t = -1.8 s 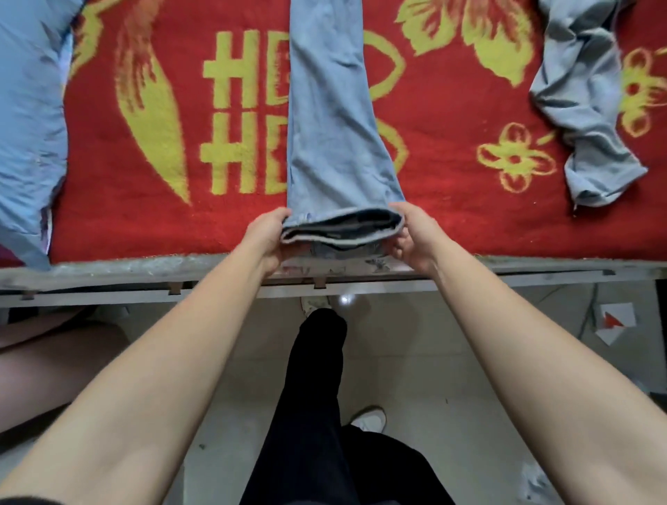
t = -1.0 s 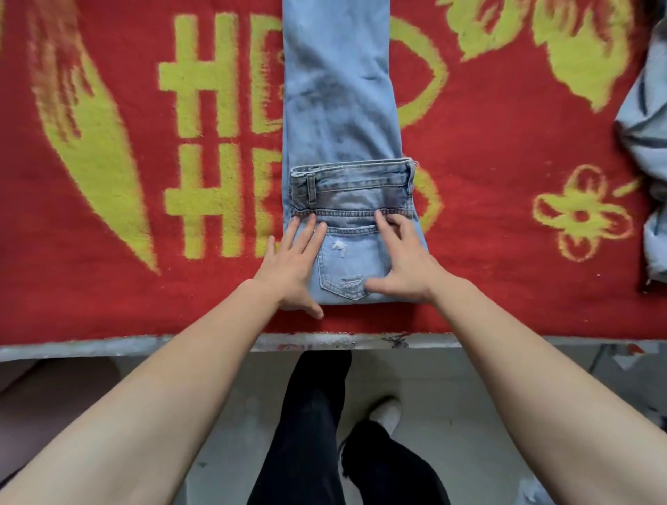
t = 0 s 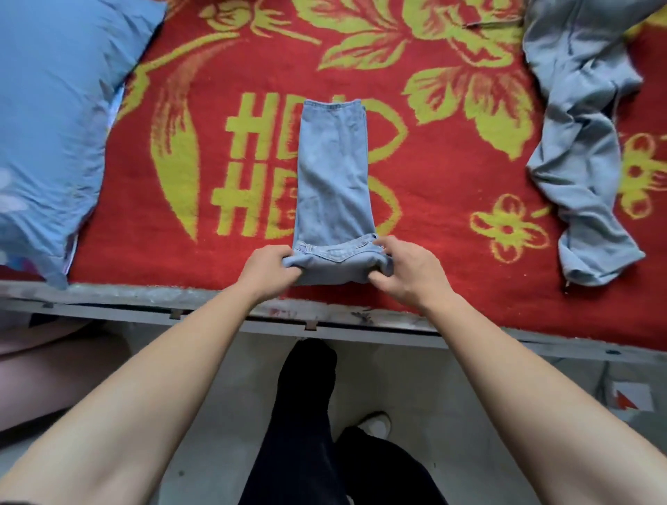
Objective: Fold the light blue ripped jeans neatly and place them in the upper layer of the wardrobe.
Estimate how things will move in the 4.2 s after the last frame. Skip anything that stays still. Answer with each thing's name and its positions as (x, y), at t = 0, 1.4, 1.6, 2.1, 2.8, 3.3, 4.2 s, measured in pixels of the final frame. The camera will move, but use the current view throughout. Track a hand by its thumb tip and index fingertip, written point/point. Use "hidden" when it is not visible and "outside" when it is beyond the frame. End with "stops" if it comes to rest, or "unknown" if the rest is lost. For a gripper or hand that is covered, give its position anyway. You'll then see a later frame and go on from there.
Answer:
light blue ripped jeans: (335, 208) (334, 179) (335, 182) (336, 177) (332, 198) (338, 201) outside
left hand: (297, 268)/(295, 271) (306, 170)/(299, 166) (305, 178)/(297, 175) (308, 146)/(295, 146) (300, 211)/(310, 210) (319, 184)/(318, 154) (99, 68)/outside
right hand: (373, 274)/(375, 243) (361, 170)/(378, 168) (364, 173)/(377, 168) (357, 136)/(371, 145) (366, 205)/(360, 207) (347, 177)/(349, 153) (212, 21)/outside

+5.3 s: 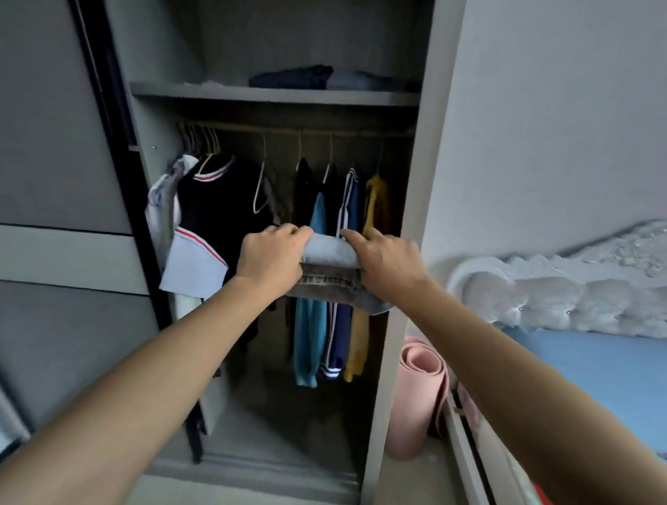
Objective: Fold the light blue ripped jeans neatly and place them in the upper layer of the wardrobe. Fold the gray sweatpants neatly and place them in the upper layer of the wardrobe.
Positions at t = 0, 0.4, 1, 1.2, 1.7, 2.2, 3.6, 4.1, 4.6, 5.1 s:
light blue ripped jeans: (331, 269) (271, 150) (275, 11) (282, 24) (341, 25) (375, 63) (350, 71) (350, 71) hidden hidden
left hand: (294, 259)/(307, 231) (223, 142)/(231, 110) (236, 4)/outside (242, 13)/outside (309, 17)/outside (349, 69)/(358, 51) (316, 43)/(313, 15) (483, 159)/(489, 119) outside unknown
right hand: (351, 264)/(342, 221) (296, 141)/(281, 100) outside (305, 7)/outside (359, 11)/outside (384, 67)/(384, 52) (366, 60)/(383, 27) (651, 239)/outside unknown

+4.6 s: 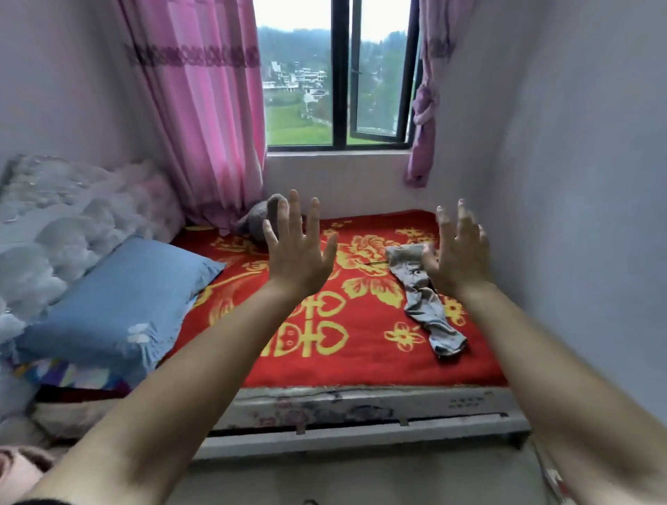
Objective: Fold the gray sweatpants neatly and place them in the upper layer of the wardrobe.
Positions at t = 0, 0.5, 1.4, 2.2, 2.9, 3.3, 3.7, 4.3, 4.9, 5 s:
gray sweatpants: (422, 297) (422, 297) (422, 297) (417, 302) (401, 312) (404, 321) (406, 328) (406, 308) (370, 232) (367, 229)
left hand: (334, 234)/(312, 202) (390, 207)/(384, 189) (409, 279)/(401, 272) (399, 289)/(400, 286) (381, 309)/(375, 312) (383, 290)/(371, 286) (385, 311)/(380, 306) (368, 285)/(367, 284) (350, 206)/(351, 200) (345, 204)/(343, 197)
right hand: (427, 250)/(444, 213) (459, 225)/(477, 201) (436, 288)/(439, 274) (422, 292)/(422, 290) (408, 290)/(414, 287) (412, 326)/(410, 320) (411, 309)/(407, 295) (427, 289)/(426, 290) (369, 220)/(366, 204) (371, 216)/(365, 211)

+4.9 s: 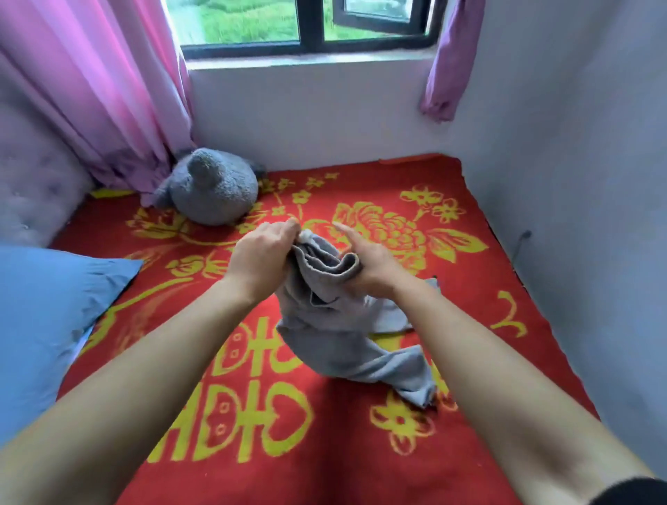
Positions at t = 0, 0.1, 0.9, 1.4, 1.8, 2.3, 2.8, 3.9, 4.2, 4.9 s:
gray sweatpants: (336, 312) (329, 307) (350, 400) (372, 472) (358, 444) (338, 345) (349, 13) (356, 332) (358, 366) (357, 412)
left hand: (288, 251)/(291, 236) (275, 247)/(270, 229) (277, 407)/(286, 390) (290, 477)/(279, 425) (260, 451)/(260, 428) (260, 304)/(268, 310) outside (289, 430)/(292, 417) (304, 488)/(300, 464) outside
right hand: (333, 285)/(331, 233) (340, 279)/(327, 259) (407, 354)/(392, 330) (482, 446)/(461, 413) (459, 432)/(434, 402) (415, 290)/(405, 292) outside (436, 407)/(415, 385) (437, 474)/(425, 454) outside/(420, 488)

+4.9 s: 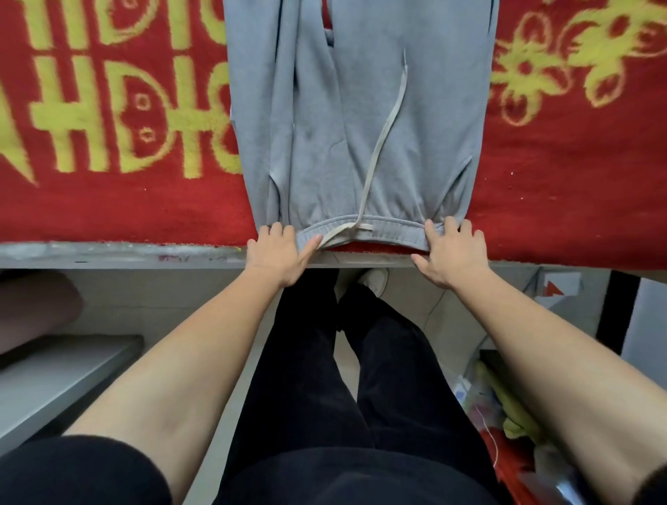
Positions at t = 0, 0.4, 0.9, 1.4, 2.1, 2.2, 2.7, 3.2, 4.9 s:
gray sweatpants: (360, 120) (352, 80) (345, 80) (335, 83) (427, 82) (443, 100) (441, 103) (419, 64) outside
left hand: (316, 236)/(289, 238) (236, 101)/(228, 110) (209, 35)/(207, 44) (195, 26)/(184, 41) outside outside outside/(502, 20) (387, 56)/(378, 19) outside
right hand: (414, 254)/(431, 220) (361, 172)/(370, 169) (275, 183)/(285, 181) (260, 217)/(275, 205) (458, 214)/(462, 226) (476, 217)/(471, 228) (463, 217)/(468, 221) (462, 81)/(457, 42) outside

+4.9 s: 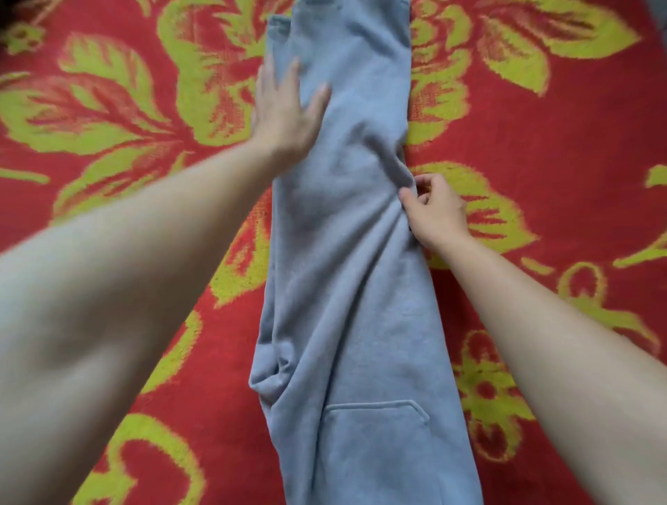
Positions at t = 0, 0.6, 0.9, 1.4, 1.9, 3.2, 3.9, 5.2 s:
gray sweatpants: (349, 266) (351, 247) (346, 240) (342, 221) (346, 274) (364, 430) outside (342, 426)
left hand: (326, 79)/(294, 57) (297, 162)/(272, 124) (265, 156)/(253, 127) (264, 160)/(253, 131) (265, 157)/(254, 128) outside outside outside
right hand: (404, 186)/(409, 183) (421, 163)/(429, 133) (314, 54)/(315, 59) (272, 52)/(271, 75) (311, 180)/(330, 133) outside outside outside/(407, 494)

